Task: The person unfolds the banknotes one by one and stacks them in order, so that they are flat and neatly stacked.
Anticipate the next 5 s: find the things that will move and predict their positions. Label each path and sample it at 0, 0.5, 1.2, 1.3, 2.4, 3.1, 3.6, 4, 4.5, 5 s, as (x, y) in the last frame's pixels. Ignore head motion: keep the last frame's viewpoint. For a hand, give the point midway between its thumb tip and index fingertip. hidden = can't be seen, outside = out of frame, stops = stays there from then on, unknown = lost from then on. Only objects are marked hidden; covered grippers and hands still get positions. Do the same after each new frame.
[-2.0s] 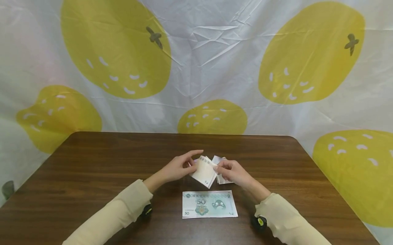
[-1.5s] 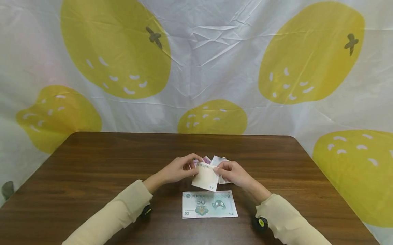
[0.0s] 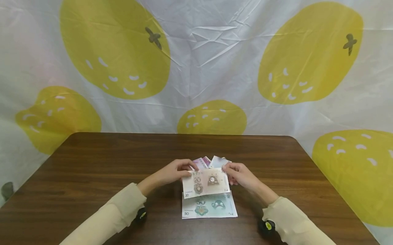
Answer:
beige 20 banknote: (206, 183) (207, 188) (210, 198) (210, 198) (209, 203) stops
left hand: (197, 169) (197, 174) (195, 184) (195, 185) (193, 189) (192, 191) (192, 190) (191, 190) (194, 177) (202, 165)
right hand: (223, 169) (225, 173) (228, 180) (228, 181) (228, 187) (228, 190) (228, 190) (228, 190) (232, 176) (233, 163)

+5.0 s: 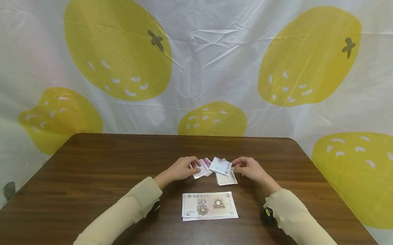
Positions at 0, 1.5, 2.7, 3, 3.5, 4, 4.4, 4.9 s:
blue 10 banknote: (220, 166) (220, 168) (217, 155) (218, 157) (216, 162) (212, 158) (211, 158) (211, 165)
left hand: (202, 166) (212, 166) (209, 158) (209, 155) (208, 158) (205, 157) (204, 157) (199, 157)

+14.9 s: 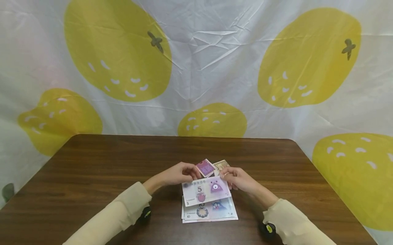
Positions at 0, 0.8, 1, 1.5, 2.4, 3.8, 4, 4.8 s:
purple 5 banknote: (206, 191) (208, 202) (208, 204) (209, 206) stops
left hand: (198, 176) (200, 186) (200, 188) (199, 190) (197, 196) (202, 180) (205, 177) (214, 171)
right hand: (221, 174) (224, 185) (224, 186) (224, 189) (225, 192) (235, 174) (236, 171) (231, 173)

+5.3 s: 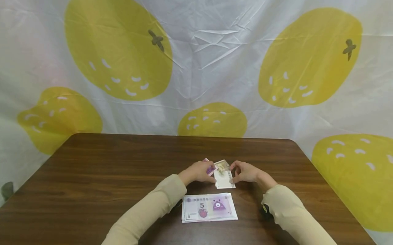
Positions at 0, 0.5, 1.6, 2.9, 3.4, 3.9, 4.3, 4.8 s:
pale green 1 banknote: (224, 179) (223, 179) (222, 174) (220, 173) (219, 171) (213, 165) (212, 165) (212, 175)
left hand: (216, 173) (216, 172) (211, 165) (212, 168) (211, 166) (205, 161) (204, 162) (199, 162)

